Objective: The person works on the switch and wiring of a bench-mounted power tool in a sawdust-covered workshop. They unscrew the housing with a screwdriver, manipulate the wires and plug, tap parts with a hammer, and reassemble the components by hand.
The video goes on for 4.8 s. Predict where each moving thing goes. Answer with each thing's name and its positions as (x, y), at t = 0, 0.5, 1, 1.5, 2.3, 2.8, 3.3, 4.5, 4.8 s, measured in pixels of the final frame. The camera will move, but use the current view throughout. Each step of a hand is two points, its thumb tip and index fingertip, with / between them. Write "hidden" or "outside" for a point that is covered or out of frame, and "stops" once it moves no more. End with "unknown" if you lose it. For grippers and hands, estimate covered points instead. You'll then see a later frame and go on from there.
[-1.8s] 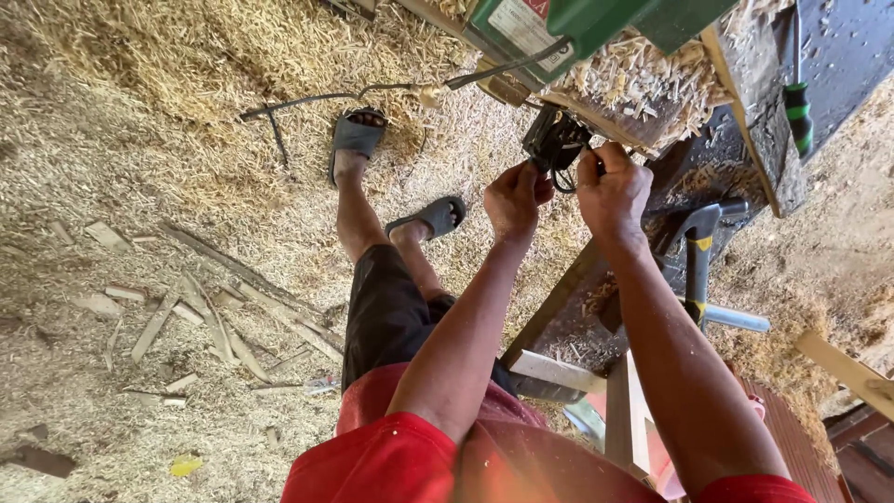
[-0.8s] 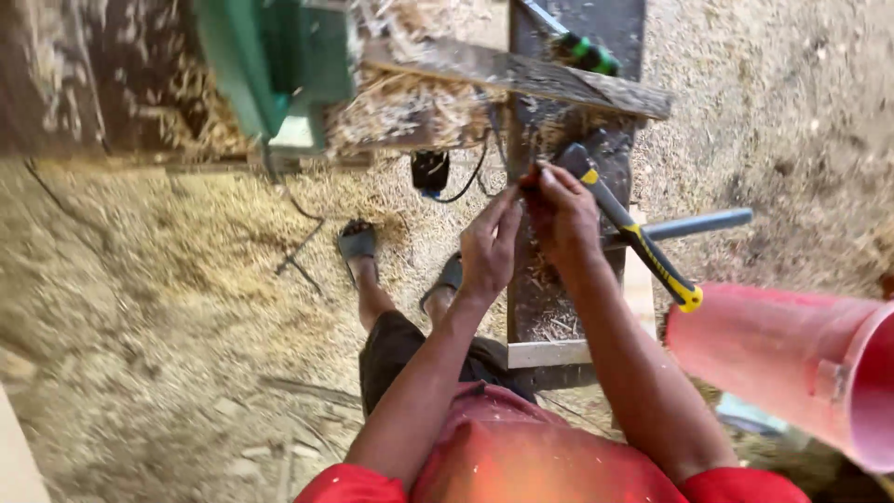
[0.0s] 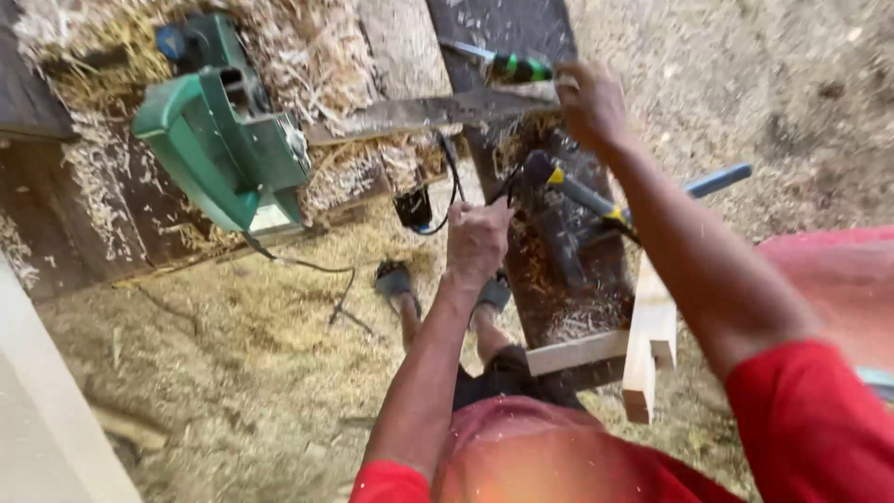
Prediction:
green and black screwdriver: (496, 60) (533, 14) (520, 227) (440, 228) (416, 226) (422, 228) (413, 215) (412, 217) (411, 254)
black electrical cable: (458, 189) (454, 183) (437, 191) (432, 199) (431, 199) (430, 204) (423, 202) (417, 205) (419, 215)
left hand: (514, 210)/(509, 206) (499, 206)/(495, 197) (392, 199)/(415, 213) (384, 208)/(398, 234) (392, 209)/(405, 236) (395, 210)/(407, 237) (390, 209)/(404, 235) (382, 215)/(404, 229) (382, 213)/(398, 241)
right hand: (560, 78)/(557, 68) (539, 17)/(528, 12) (539, 243)/(545, 221) (462, 237)/(455, 218) (435, 230)/(430, 217) (449, 236)/(444, 219) (440, 225)/(435, 209) (437, 223)/(437, 212) (431, 262)/(427, 238)

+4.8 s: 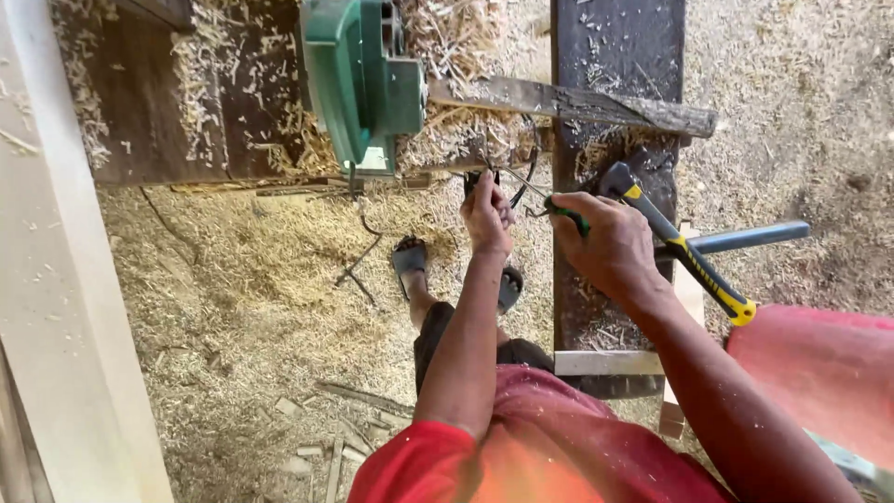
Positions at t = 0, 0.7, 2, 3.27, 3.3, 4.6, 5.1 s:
green and black screwdriver: (549, 203) (535, 188) (532, 153) (540, 175) (541, 170) (526, 154) (528, 158)
left hand: (489, 173)/(495, 204) (494, 166)/(513, 194) (489, 178)/(509, 202) (492, 170)/(513, 188) (492, 171)/(514, 188) (493, 157)/(518, 161) (497, 191)/(506, 185)
right hand: (557, 218)/(558, 195) (541, 215)/(539, 195) (547, 169)/(548, 154) (552, 181)/(551, 172) (553, 178)/(552, 168) (542, 164)/(539, 163) (542, 159)/(535, 166)

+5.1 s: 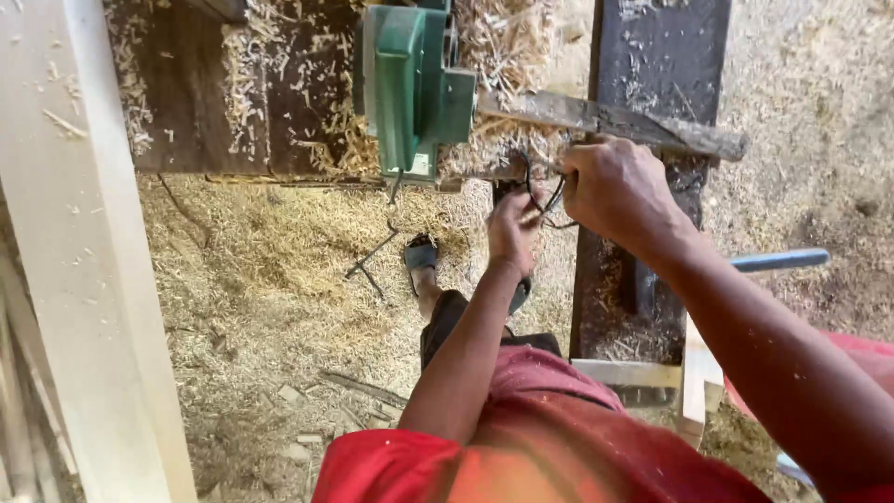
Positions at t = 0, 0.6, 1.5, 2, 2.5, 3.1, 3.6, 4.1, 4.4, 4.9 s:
green and black screwdriver: (562, 170) (584, 184) (614, 202) (595, 264) (765, 368) (688, 312) (661, 296) (663, 284) stops
black electrical cable: (539, 204) (525, 165) (536, 172) (577, 209) (609, 196) (611, 192) (599, 176) (594, 174) (591, 173) (585, 171)
left hand: (522, 199)/(530, 194) (618, 165)/(609, 148) (622, 182)/(605, 174) (524, 299)/(516, 289) (583, 200)/(582, 184) (619, 234)/(611, 235) (616, 238)/(613, 236) stops
right hand: (576, 173)/(568, 180) (607, 135)/(638, 68) (639, 179)/(623, 174) (651, 281)/(623, 279) (753, 395)/(732, 369) (689, 341)/(694, 335) (664, 305)/(666, 297) (681, 294)/(668, 283) stops

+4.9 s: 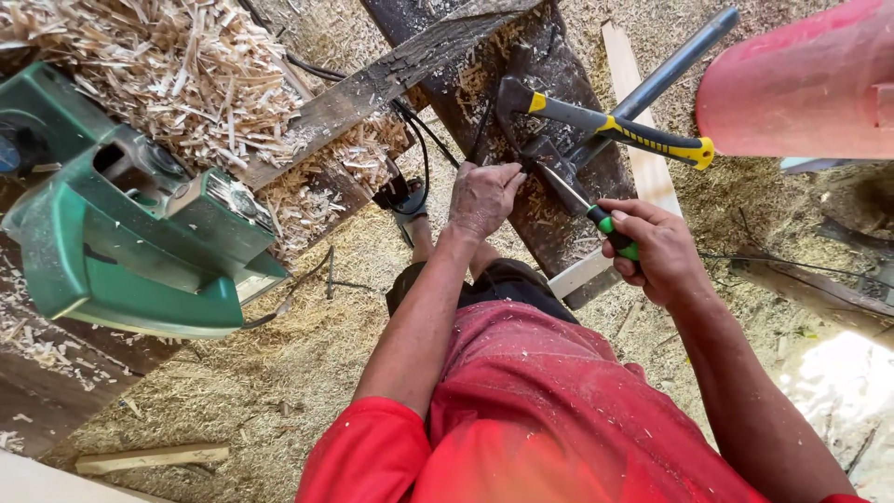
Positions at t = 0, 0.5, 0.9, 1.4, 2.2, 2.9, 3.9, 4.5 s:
green and black screwdriver: (594, 212) (591, 176) (573, 203) (604, 192) (597, 188) (605, 184) (638, 186) (604, 183)
right hand: (617, 215)/(600, 201) (609, 166)/(594, 168) (579, 227)/(567, 205) (621, 203)/(610, 190) (627, 182)/(606, 181) (629, 182)/(614, 183) (642, 202)/(633, 183) (616, 195)/(606, 179)

